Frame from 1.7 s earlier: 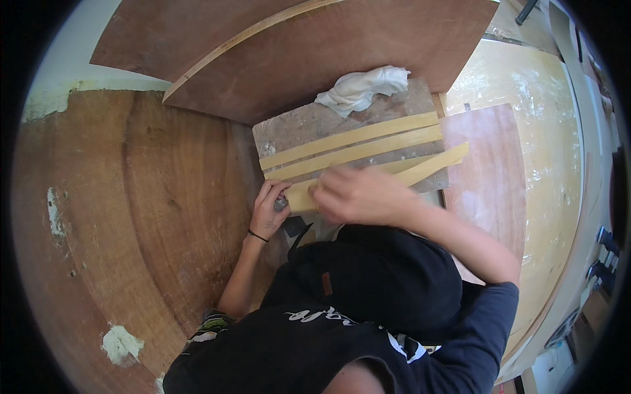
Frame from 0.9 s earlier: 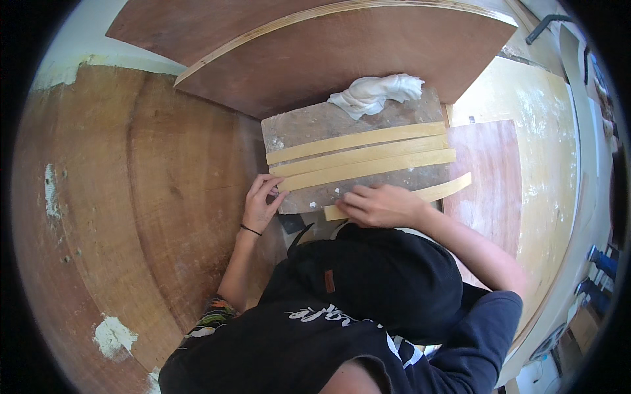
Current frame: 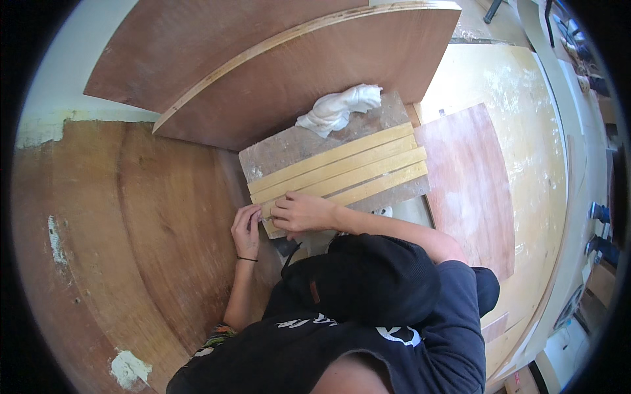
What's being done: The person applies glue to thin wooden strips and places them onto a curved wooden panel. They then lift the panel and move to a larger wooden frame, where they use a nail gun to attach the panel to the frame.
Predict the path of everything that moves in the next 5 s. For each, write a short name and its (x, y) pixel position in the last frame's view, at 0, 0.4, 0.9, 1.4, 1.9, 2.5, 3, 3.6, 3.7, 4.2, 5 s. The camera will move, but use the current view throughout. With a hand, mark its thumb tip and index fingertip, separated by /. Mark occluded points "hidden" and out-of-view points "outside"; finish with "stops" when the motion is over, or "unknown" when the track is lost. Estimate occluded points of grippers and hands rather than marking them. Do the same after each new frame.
long brown plywood panel: (311, 74) (311, 74) (311, 74) (307, 69) (297, 68) (307, 79) (291, 70) (311, 24) (379, 31) (542, 214) (500, 216)
left hand: (256, 212)/(258, 208) (232, 192)/(218, 186) (263, 138)/(259, 130) (272, 129)/(271, 134) (272, 129)/(270, 132) (197, 144)/(195, 146) (169, 127)/(176, 126) (111, 135)/(121, 115) (132, 94)/(145, 82) (517, 115)/(510, 103) (533, 88)/(531, 99)
right hand: (287, 229)/(280, 222) (359, 109)/(349, 99) (469, 3)/(485, 0) (436, 29)/(446, 24) (433, 20)/(449, 3) (308, 63)/(326, 30) (339, 40)/(372, 3) unknown

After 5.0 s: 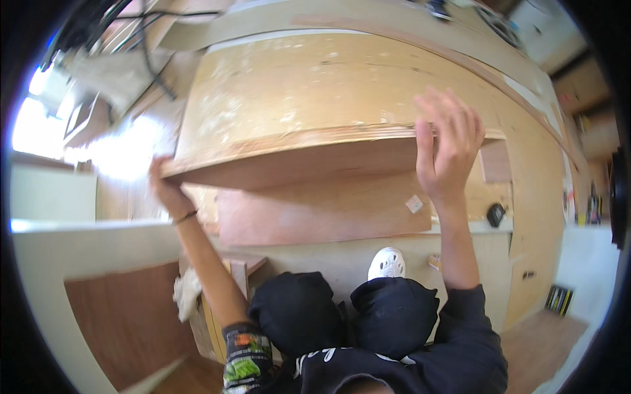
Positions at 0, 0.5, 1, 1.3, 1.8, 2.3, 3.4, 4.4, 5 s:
long brown plywood panel: (325, 158) (371, 155) (371, 156) (330, 158) (315, 152) (293, 151) (264, 153) hidden hidden
left hand: (151, 161)/(165, 156) (138, 168)/(153, 165) (134, 175)/(149, 172) (138, 162)/(152, 160) (142, 159)/(160, 156) (145, 153)/(162, 157) (109, 332)/(91, 335) unknown
right hand: (414, 118)/(430, 100) (500, 127)/(478, 124) (511, 148)/(504, 124) (401, 143)/(409, 109) (328, 154)/(304, 127) (396, 132)/(393, 102) (353, 149)/(332, 125) unknown

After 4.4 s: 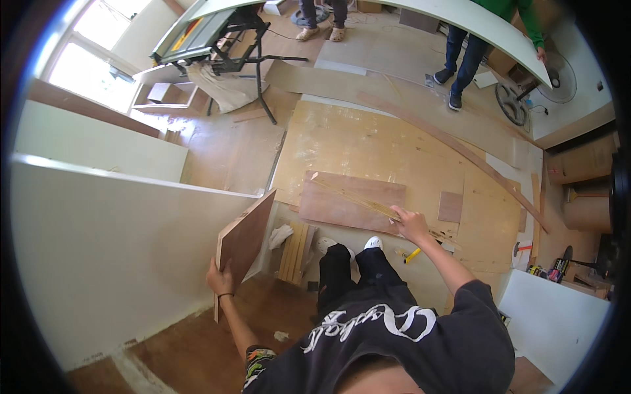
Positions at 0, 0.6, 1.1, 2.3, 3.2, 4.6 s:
long brown plywood panel: (365, 200) (406, 235) (380, 200) (171, 102) (141, 59) (122, 58)
brown plywood panel: (244, 246) (290, 264) (263, 201) (117, 109) (101, 97) (86, 81)
left hand: (228, 260)/(216, 258) (264, 264)/(250, 262) (267, 215)/(254, 218) (133, 129)/(131, 136) (108, 112)/(107, 116) (96, 84)/(95, 88)
right hand: (394, 222)/(391, 207) (425, 264)/(434, 252) (411, 230)/(419, 215) (178, 100)/(176, 94) (142, 56)/(145, 48) (121, 54)/(124, 48)

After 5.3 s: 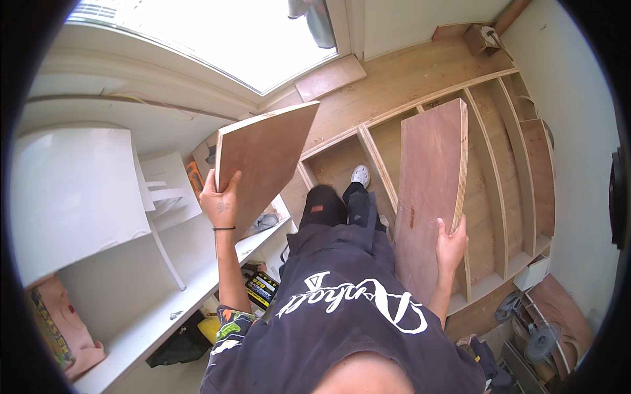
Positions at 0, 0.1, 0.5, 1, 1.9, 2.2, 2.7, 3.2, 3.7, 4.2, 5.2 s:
long brown plywood panel: (430, 202) (433, 193) (438, 129) (430, 81) (484, 85) (500, 90) (506, 91) (494, 96) (479, 95) (485, 97) (485, 97)
brown plywood panel: (261, 163) (260, 148) (287, 39) outside (458, 16) (467, 20) (481, 25) (479, 31) (471, 34) (501, 33) (465, 63)
left hand: (237, 171)/(225, 171) (233, 159)/(221, 158) (254, 41)/(243, 40) outside (447, 6)/outside (458, 10)/(454, 5) (472, 13)/(469, 9) (473, 13)/(472, 10) (465, 13)/(464, 9) (493, 15)/(491, 11) (484, 53)/(496, 65)
right hand: (439, 220)/(458, 210) (444, 211)/(463, 200) (447, 157)/(464, 151) (431, 110)/(451, 117) (481, 98)/(490, 110) (501, 96)/(508, 106) (509, 102)/(513, 111) (499, 114)/(499, 119) (488, 123)/(491, 133) (454, 47)/(455, 51) (361, 37)/(357, 41)

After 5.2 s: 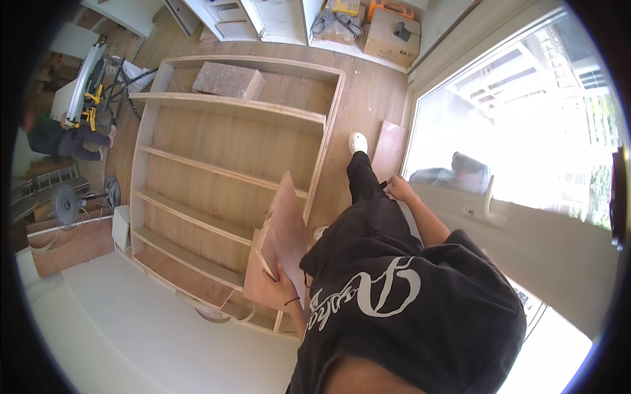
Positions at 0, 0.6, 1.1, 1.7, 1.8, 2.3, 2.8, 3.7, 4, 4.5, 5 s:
brown plywood panel: (286, 234) (307, 161) (332, 128) (345, 114) (346, 114) (364, 134) (375, 200) (298, 294) (281, 308) (266, 310) (254, 314)
metal hand plane: hidden hidden hidden outside outside (274, 17) (305, 110) (237, 237) (240, 250) (270, 266) (271, 289)
left hand: (279, 263)/(264, 266) (316, 188)/(300, 202) (353, 138)/(348, 159) (374, 110)/(372, 124) (376, 110)/(375, 124) (386, 140)/(394, 152) (373, 194)/(376, 205) (273, 283)/(269, 290) (264, 292)/(253, 293) (266, 295)/(256, 288) (261, 306)/(252, 303)
right hand: (389, 186)/(389, 182) (373, 63)/(370, 62) (297, 15)/(294, 15) outside outside (272, 10)/(278, 12) (281, 106)/(282, 110) (235, 253)/(222, 266) (241, 261)/(227, 272) (266, 272)/(253, 274) (264, 286)/(250, 289)

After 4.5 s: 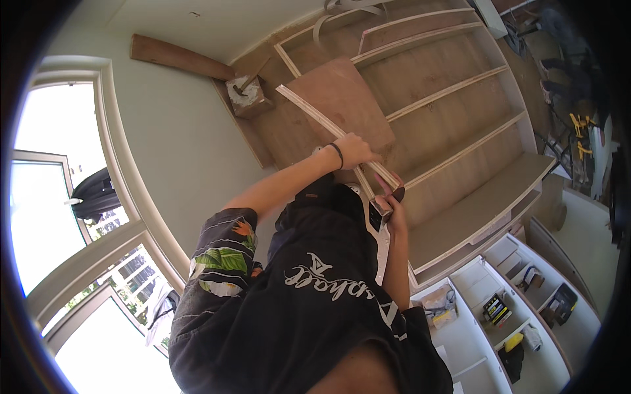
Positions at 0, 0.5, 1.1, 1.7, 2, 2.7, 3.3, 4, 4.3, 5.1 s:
brown plywood panel: (340, 136) (351, 126) (347, 114) (338, 101) (341, 102) (350, 124) (350, 121) (343, 112) (343, 120) (336, 107)
metal hand plane: (385, 207) (368, 192) (331, 130) (299, 90) (303, 99) (374, 187) (400, 164) (377, 139) (337, 95) (350, 117)
left hand: (359, 161)/(375, 158) (352, 142)/(366, 140) (332, 114)/(335, 108) (310, 79)/(315, 78) (307, 73)/(312, 77) (307, 59)/(301, 63) (299, 55)/(293, 60) (293, 57)/(303, 64) (289, 58)/(301, 62) (289, 60)/(298, 62)
right hand: (383, 198)/(390, 173) (375, 184)/(384, 164) (341, 125)/(347, 113) (312, 83)/(317, 81) (314, 91)/(316, 89) (389, 174)/(368, 174) (408, 152)/(397, 151) (373, 148)/(386, 133) (333, 105)/(344, 90) (348, 128)/(357, 111)

